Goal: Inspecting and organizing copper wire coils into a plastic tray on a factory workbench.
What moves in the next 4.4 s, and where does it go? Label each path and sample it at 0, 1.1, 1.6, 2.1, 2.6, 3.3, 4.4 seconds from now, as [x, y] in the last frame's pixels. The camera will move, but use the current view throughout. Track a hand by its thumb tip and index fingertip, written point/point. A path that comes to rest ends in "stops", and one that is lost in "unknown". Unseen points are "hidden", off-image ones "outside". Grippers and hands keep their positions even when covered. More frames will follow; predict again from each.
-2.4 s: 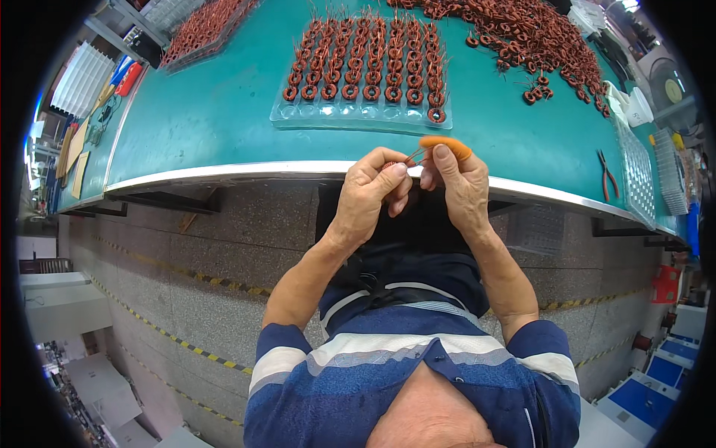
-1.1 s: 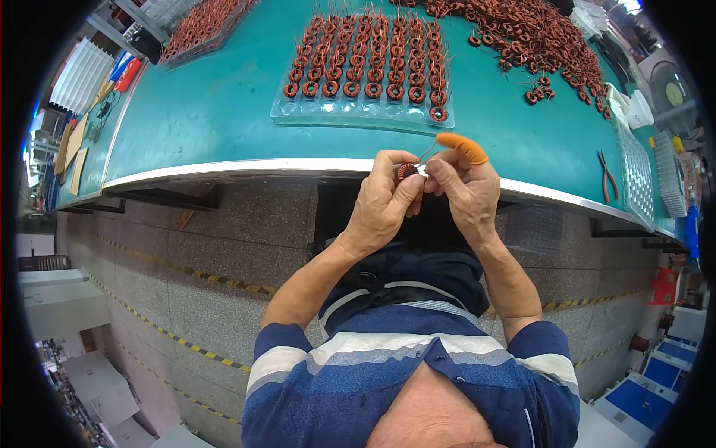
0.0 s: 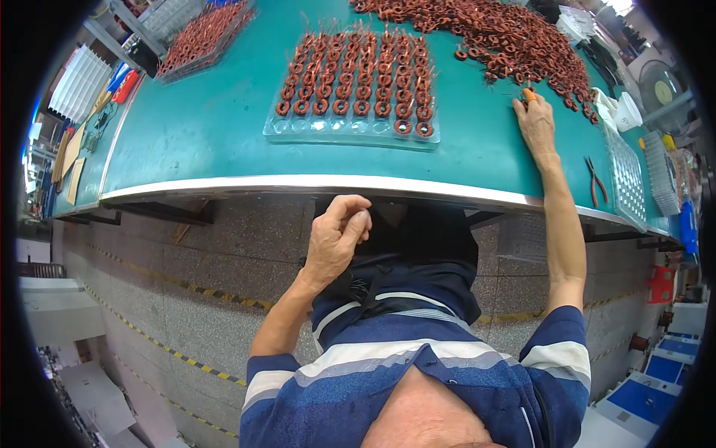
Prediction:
copper wire ring coil: hidden [521, 119] [521, 119] [521, 119] [515, 119] [449, 166] [428, 176]
left hand: [364, 214]/[368, 205] [398, 254]/[390, 246] [387, 261]/[380, 253] [382, 251]/[382, 241] [451, 189]/[454, 173] [438, 169]/[450, 171] [436, 180]/[441, 169]
right hand: [512, 101]/[525, 92] [530, 92]/[529, 91] [528, 92]/[529, 86] [541, 92]/[542, 87] [540, 94]/[535, 87] [461, 144]/[455, 144] [464, 168]/[472, 161]

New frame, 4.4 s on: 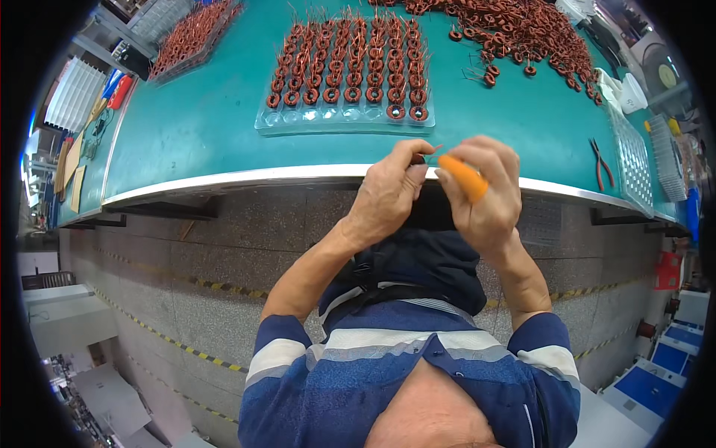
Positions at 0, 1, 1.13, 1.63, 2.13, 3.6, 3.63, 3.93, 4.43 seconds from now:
copper wire ring coil: [417, 161] [404, 161] [411, 169] [422, 178] [416, 189] [407, 189] stops
left hand: [425, 165]/[431, 154] [420, 173]/[422, 152] [423, 178]/[424, 156] [421, 181]/[428, 172] [425, 190]/[436, 188] [405, 202]/[407, 186] [410, 201]/[409, 186] [403, 187]/[414, 172] [405, 181]/[414, 173]
right hand: [453, 153]/[460, 145] [464, 144]/[446, 155] [469, 138]/[446, 155] [458, 152]/[449, 154] [463, 161]/[455, 157] [424, 179]/[424, 185] [425, 178]/[426, 182] [432, 170]/[427, 177] [428, 177]/[427, 179]

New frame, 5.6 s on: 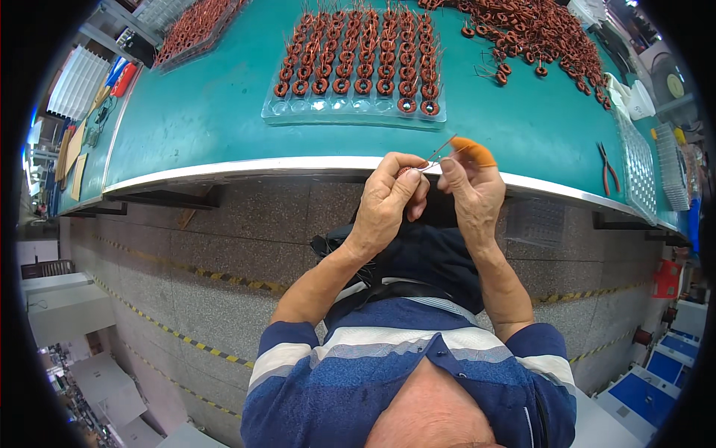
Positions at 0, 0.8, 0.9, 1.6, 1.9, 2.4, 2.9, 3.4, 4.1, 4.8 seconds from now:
copper wire ring coil: [407, 174] [410, 180] [410, 182] [412, 179] [412, 179] [391, 97] [382, 103] stops
copper wire ring coil: [501, 78] [501, 78] [501, 78] [501, 78] [501, 78] [501, 78] [503, 75] [471, 113] [414, 179] [409, 164]
left hand: [416, 171]/[425, 168] [413, 175]/[422, 178] [413, 176]/[421, 179] [418, 178]/[424, 172] [422, 182]/[422, 171] [377, 150]/[367, 129] [365, 166]/[364, 149] [411, 148]/[412, 125] [428, 185]/[432, 170] [421, 168]/[420, 150]
right hand: [446, 161]/[450, 145] [429, 175]/[443, 157] [427, 177]/[439, 159] [436, 170]/[444, 147] [438, 166]/[437, 156] [402, 84]/[402, 81] [499, 81]/[508, 65] [461, 121]/[471, 102] [431, 153]/[435, 143] [431, 178]/[439, 169]

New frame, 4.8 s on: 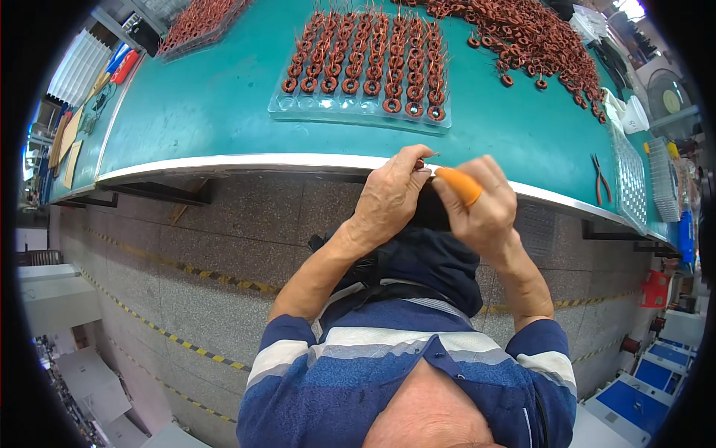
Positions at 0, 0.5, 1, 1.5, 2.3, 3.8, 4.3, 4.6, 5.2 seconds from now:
copper wire ring coil: [418, 166] [414, 169] [417, 167] [399, 159] [413, 179] [412, 189] [417, 183] [413, 177] [410, 168]
left hand: [427, 171]/[427, 153] [428, 174]/[433, 169] [425, 173]/[430, 160] [411, 170]/[414, 147] [419, 174]/[422, 171] [415, 207]/[422, 182] [424, 197]/[423, 173] [416, 174]/[427, 159] [413, 163]/[425, 167]
right hand: [438, 180]/[447, 172] [466, 160]/[458, 155] [470, 149]/[450, 147] [449, 165]/[432, 160] [454, 158]/[442, 160] [437, 175]/[424, 189] [441, 173]/[435, 180] [438, 168]/[430, 177] [440, 159]/[450, 147]

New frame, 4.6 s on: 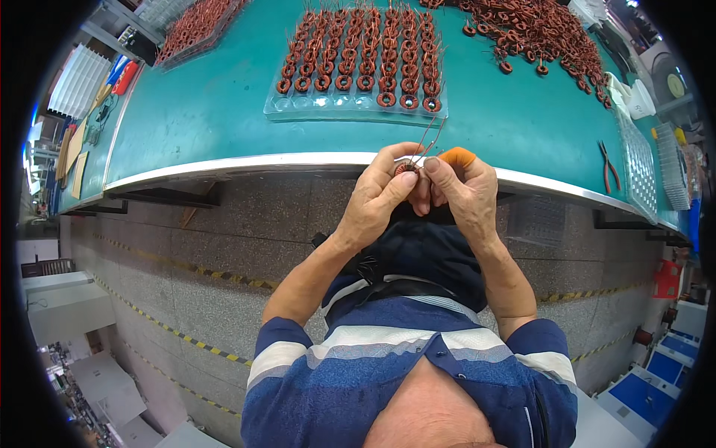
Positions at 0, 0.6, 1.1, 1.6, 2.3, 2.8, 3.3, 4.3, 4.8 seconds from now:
copper wire ring coil: [406, 171] [403, 163] [406, 169] [407, 175] [363, 123] [367, 96] stops
copper wire ring coil: [506, 67] [506, 67] [506, 67] [506, 67] [506, 67] [506, 67] [504, 59] [421, 126] [421, 148]
left hand: [410, 168]/[421, 152] [407, 157]/[420, 160] [411, 164]/[424, 164] [408, 168]/[427, 170] [372, 126]/[373, 123] [366, 91]/[364, 89] [360, 91]/[357, 87] [420, 124]/[425, 114] [431, 147]/[439, 140]
right hand: [432, 161]/[426, 171] [435, 152]/[445, 138] [430, 171]/[444, 145] [436, 162]/[454, 131] [460, 142]/[473, 121] [462, 144]/[467, 129] [501, 75]/[505, 64] [440, 143]/[446, 124] [450, 139]/[453, 127]

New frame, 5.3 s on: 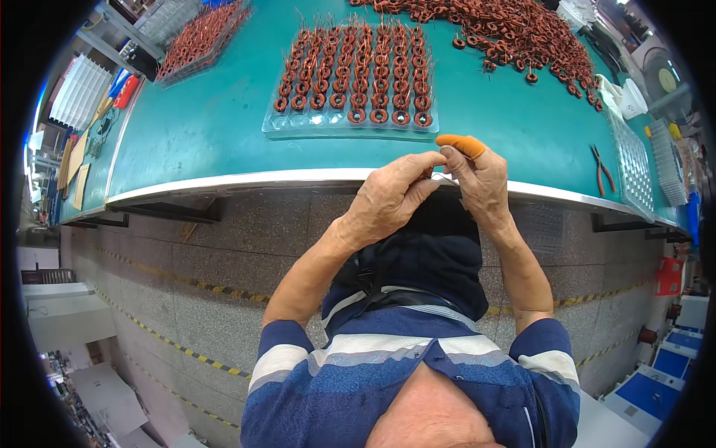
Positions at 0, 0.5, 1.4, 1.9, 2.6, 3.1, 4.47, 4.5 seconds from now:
copper wire ring coil: [426, 172] [415, 159] [397, 154] [410, 158] [391, 161] [405, 180] [415, 186] [414, 186]
left hand: [436, 185]/[440, 159] [423, 165]/[422, 150] [409, 157]/[413, 142] [423, 165]/[424, 147] [402, 164]/[409, 157] [402, 165]/[420, 178] [410, 200]/[419, 178] [411, 203]/[420, 180]
right hand: [443, 150]/[443, 144] [448, 159]/[453, 154] [458, 146]/[448, 138] [437, 153]/[426, 155] [455, 144]/[443, 133] [453, 154]/[440, 150] [432, 176]/[424, 188] [432, 177]/[423, 189]

